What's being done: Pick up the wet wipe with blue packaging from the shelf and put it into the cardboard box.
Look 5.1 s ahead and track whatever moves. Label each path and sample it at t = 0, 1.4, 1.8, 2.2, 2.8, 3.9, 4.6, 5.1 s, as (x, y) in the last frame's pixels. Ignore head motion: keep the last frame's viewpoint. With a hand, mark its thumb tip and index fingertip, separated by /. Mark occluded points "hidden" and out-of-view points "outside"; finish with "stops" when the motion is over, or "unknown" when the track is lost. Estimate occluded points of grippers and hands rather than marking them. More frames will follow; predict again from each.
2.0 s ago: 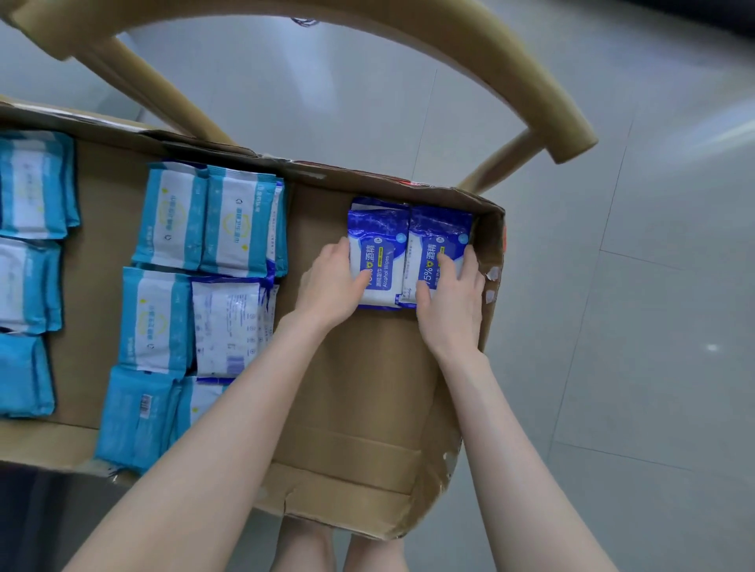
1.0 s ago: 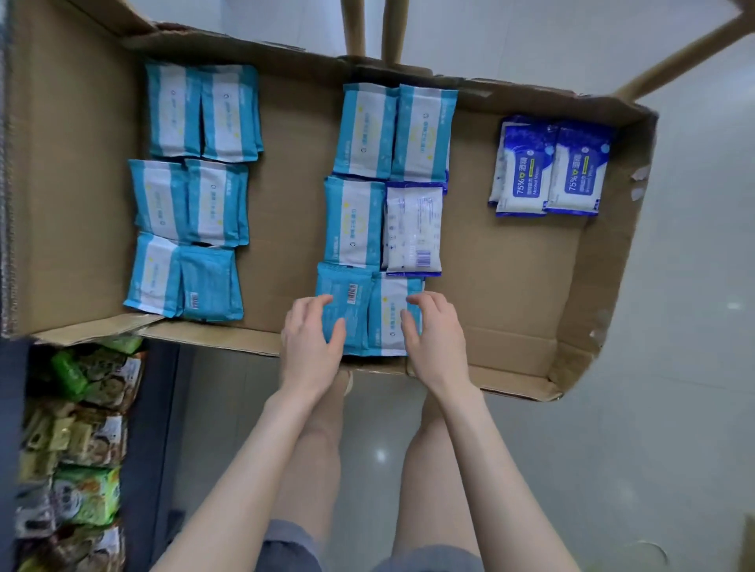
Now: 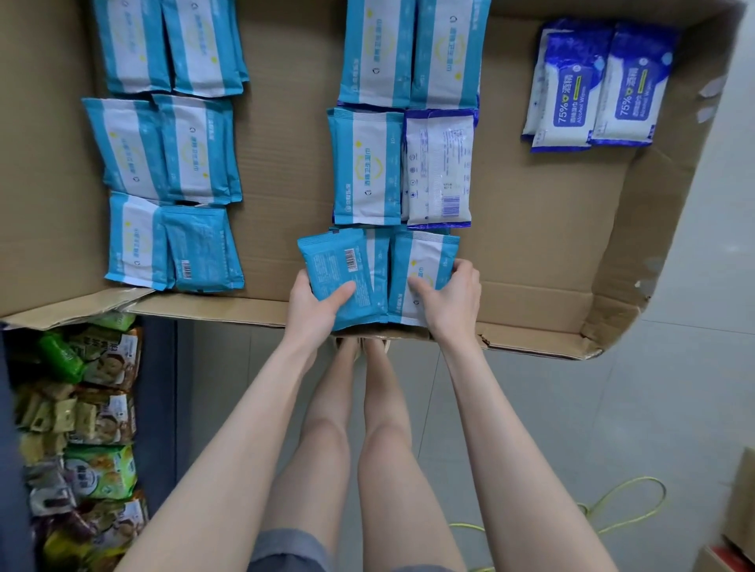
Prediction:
teal wipe pack with barcode side up: (339, 276) (174, 290) (99, 242) (132, 243) (124, 249) stops
teal and white wipe pack: (421, 276) (269, 269) (165, 251) (188, 242) (184, 250) stops
teal and white wipe pack: (376, 269) (376, 269) (376, 269) (376, 269) (376, 269) (376, 269) (362, 280) (442, 205)
left hand: (351, 282)/(333, 265) (167, 277)/(171, 254) (96, 239)/(89, 222) (128, 249)/(103, 217) (90, 233)/(89, 204) (342, 280)/(327, 260) (348, 281)/(345, 277) (374, 171)/(340, 161)
right hand: (414, 277)/(445, 265) (257, 261)/(270, 233) (155, 233)/(184, 222) (178, 235)/(223, 211) (175, 231)/(207, 215) (395, 280)/(396, 267) (368, 271)/(382, 263) (453, 198)/(469, 185)

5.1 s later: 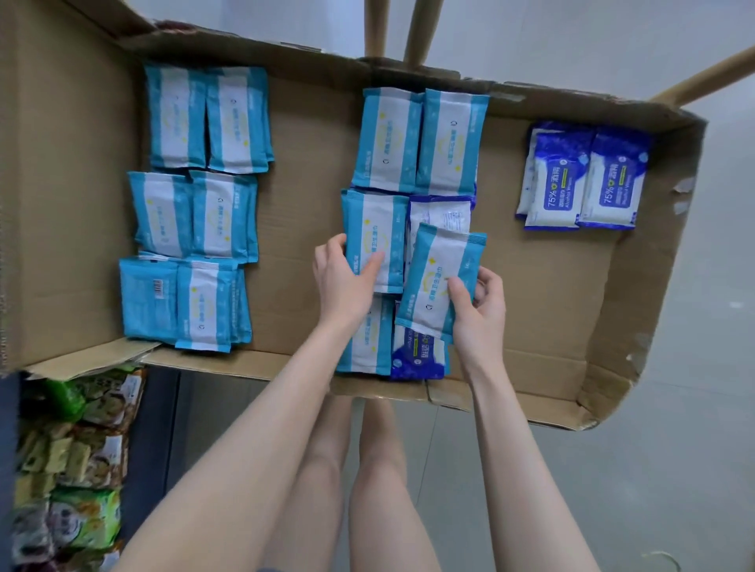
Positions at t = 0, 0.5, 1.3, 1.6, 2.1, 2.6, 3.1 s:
teal and white wipe pack: (440, 282) (439, 265) (287, 274) (191, 228) (194, 203) (185, 205) (156, 191)
teal and white wipe pack: (375, 239) (360, 249) (211, 281) (130, 224) (141, 200) (130, 202) (55, 167)
left hand: (381, 248)/(350, 235) (371, 246)/(351, 236) (218, 268)/(213, 252) (134, 216)/(133, 206) (147, 201)/(111, 172) (128, 202)/(124, 181) (158, 159)/(169, 149)
right hand: (451, 276)/(465, 266) (440, 257)/(463, 247) (289, 257)/(303, 251) (200, 214)/(218, 209) (198, 206)/(245, 184) (205, 205)/(236, 188) (272, 190)/(288, 171)

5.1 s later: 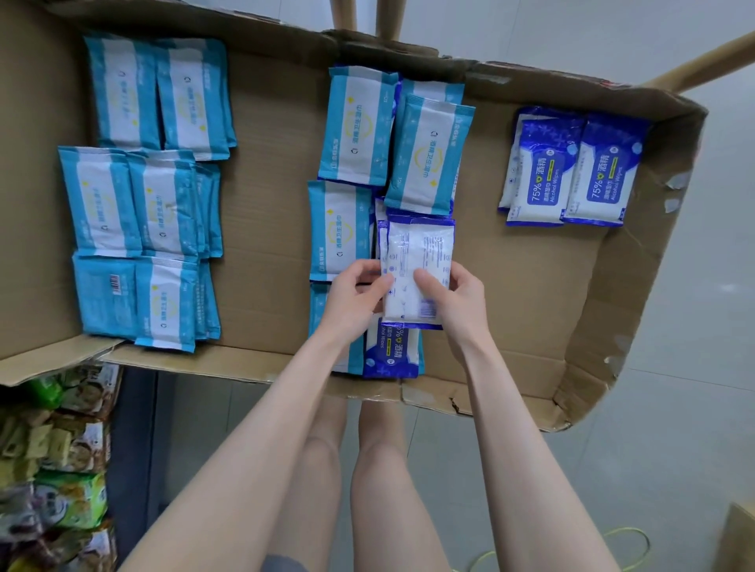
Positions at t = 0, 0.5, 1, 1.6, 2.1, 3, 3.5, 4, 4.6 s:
blue wipe packs with white backs: (418, 271) (435, 339) (445, 341) (452, 273) (450, 313) (566, 265) (568, 269) (571, 277) (571, 277)
blue alcohol wipe pack: (393, 350) (387, 336) (396, 335) (404, 258) (393, 299) (522, 267) (524, 271) (510, 266) (510, 266)
left hand: (389, 274)/(388, 265) (374, 332)/(361, 320) (388, 324)/(385, 329) (406, 248)/(385, 240) (382, 281)/(374, 271) (515, 253)/(497, 254) (513, 271)/(500, 254) (436, 240)/(423, 216) (335, 154)/(327, 132)
right hand: (417, 273)/(419, 264) (431, 339)/(437, 322) (443, 343)/(448, 326) (449, 273)/(456, 261) (450, 313)/(454, 299) (578, 261)/(589, 250) (573, 279)/(613, 241) (529, 240)/(529, 218) (412, 170)/(426, 157)

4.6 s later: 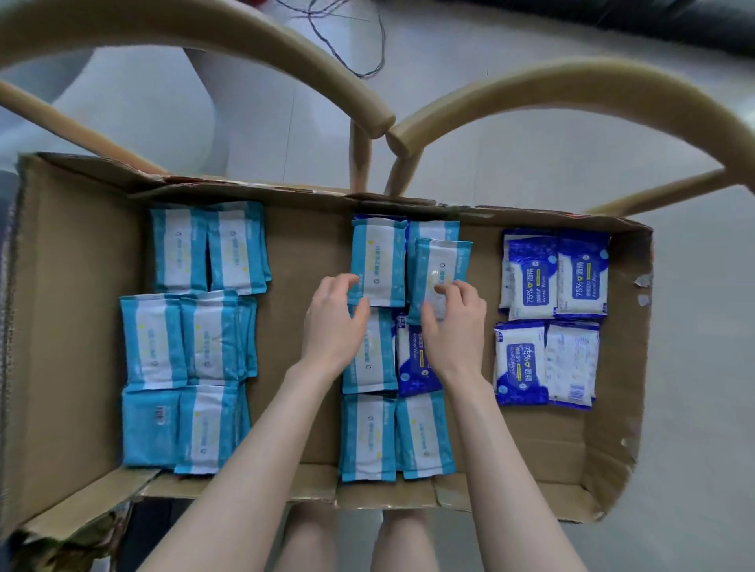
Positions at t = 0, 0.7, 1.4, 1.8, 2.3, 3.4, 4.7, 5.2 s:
teal and white wipe pack: (379, 261) (367, 264) (363, 276) (347, 360) (344, 361) (359, 425) (126, 439) (143, 424)
teal and white wipe pack: (439, 276) (444, 279) (433, 275) (399, 356) (397, 357) (433, 423) (185, 442) (189, 429)
left hand: (365, 293)/(355, 272) (377, 270)/(349, 260) (361, 275)/(356, 267) (345, 355)/(345, 350) (352, 360)/(348, 347) (366, 425)/(340, 418) (121, 439)/(108, 406) (137, 429)/(120, 393)
right hand: (428, 298)/(437, 284) (436, 274)/(465, 262) (430, 271)/(443, 261) (393, 353)/(399, 343) (390, 354)/(394, 342) (425, 420)/(437, 405) (185, 439)/(199, 406) (187, 426)/(229, 382)

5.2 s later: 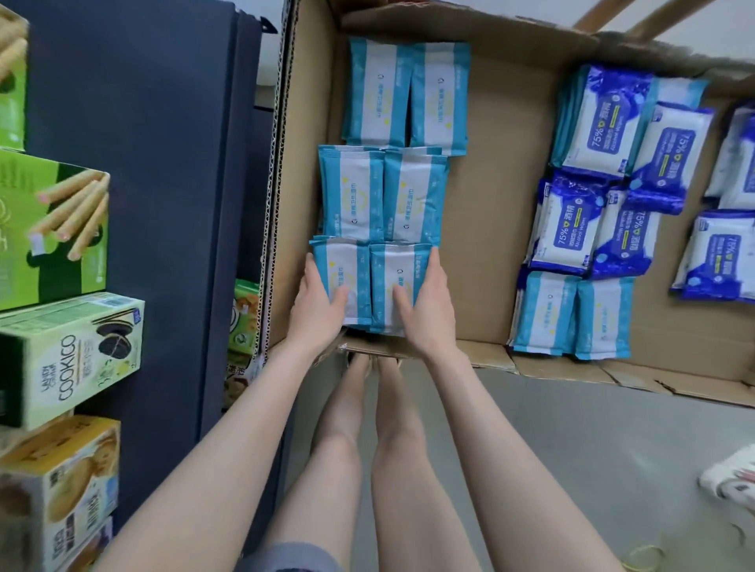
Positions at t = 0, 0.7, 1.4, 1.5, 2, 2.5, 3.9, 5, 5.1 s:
teal and white wipe pack: (544, 313) (544, 313) (544, 313) (544, 313) (535, 313) (545, 320) (619, 327) (382, 66) (379, 76)
teal and white wipe packs: (604, 317) (604, 317) (604, 317) (604, 317) (601, 315) (606, 320) (684, 331) (445, 78) (435, 86)
left hand: (343, 284)/(316, 250) (424, 282)/(416, 258) (569, 334)/(550, 314) (563, 323)/(534, 299) (543, 319)/(519, 306) (549, 321)/(529, 313) (629, 322)/(625, 308) (387, 64)/(368, 54) (382, 71)/(359, 67)
right hand: (397, 284)/(434, 245) (508, 291)/(511, 271) (629, 335)/(621, 320) (615, 328)/(619, 307) (593, 318)/(614, 313) (599, 321)/(612, 314) (685, 332)/(660, 313) (438, 72)/(458, 54) (435, 78)/(463, 56)

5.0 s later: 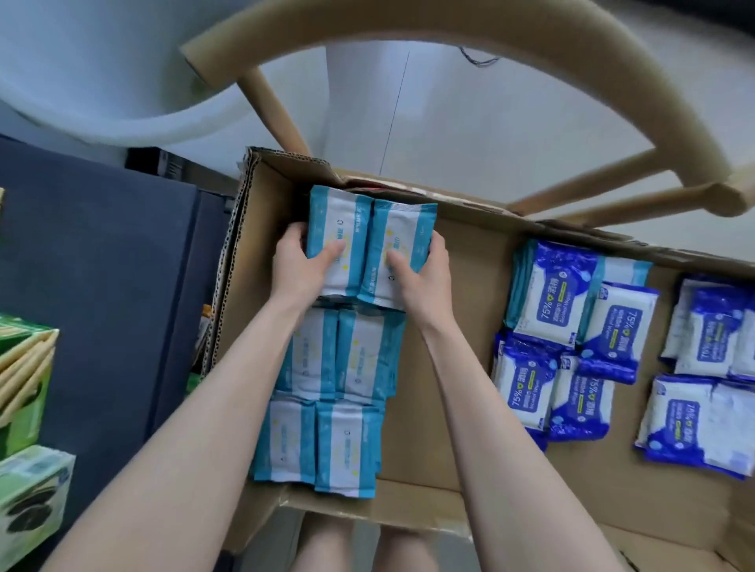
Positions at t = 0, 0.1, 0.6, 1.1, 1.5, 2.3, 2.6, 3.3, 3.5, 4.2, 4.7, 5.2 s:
blue alcohol wipe pack: (526, 383) (526, 383) (526, 383) (526, 383) (526, 383) (524, 389) (525, 393) (594, 486) (656, 510) (676, 502) (693, 504) (693, 504)
blue alcohol wipe pack: (583, 400) (583, 400) (583, 400) (583, 400) (583, 400) (583, 398) (585, 407) (641, 494) (698, 522) (713, 510) (730, 535) (730, 535)
blue alcohol wipe pack: (618, 331) (618, 331) (618, 331) (618, 331) (618, 331) (618, 331) (618, 331) (618, 331) (618, 331) (618, 331) (618, 331) (618, 357)
left hand: (341, 241)/(324, 229) (339, 240)/(320, 230) (333, 251)/(315, 232) (418, 299)/(406, 276) (558, 439)/(540, 417) (533, 400)/(497, 379) (531, 403)/(497, 384) (592, 478)/(571, 456) (649, 492)/(631, 478) (661, 490)/(625, 463) (665, 466)/(640, 444) (559, 357)/(538, 338)
right hand: (389, 251)/(411, 230) (388, 250)/(418, 226) (393, 249)/(425, 217) (500, 303)/(502, 279) (634, 439)/(625, 420) (574, 400)/(599, 385) (575, 405)/(604, 397) (638, 481)/(642, 467) (699, 508)/(701, 497) (712, 504)/(740, 471) (752, 478)/(740, 452) (625, 367)/(631, 349)

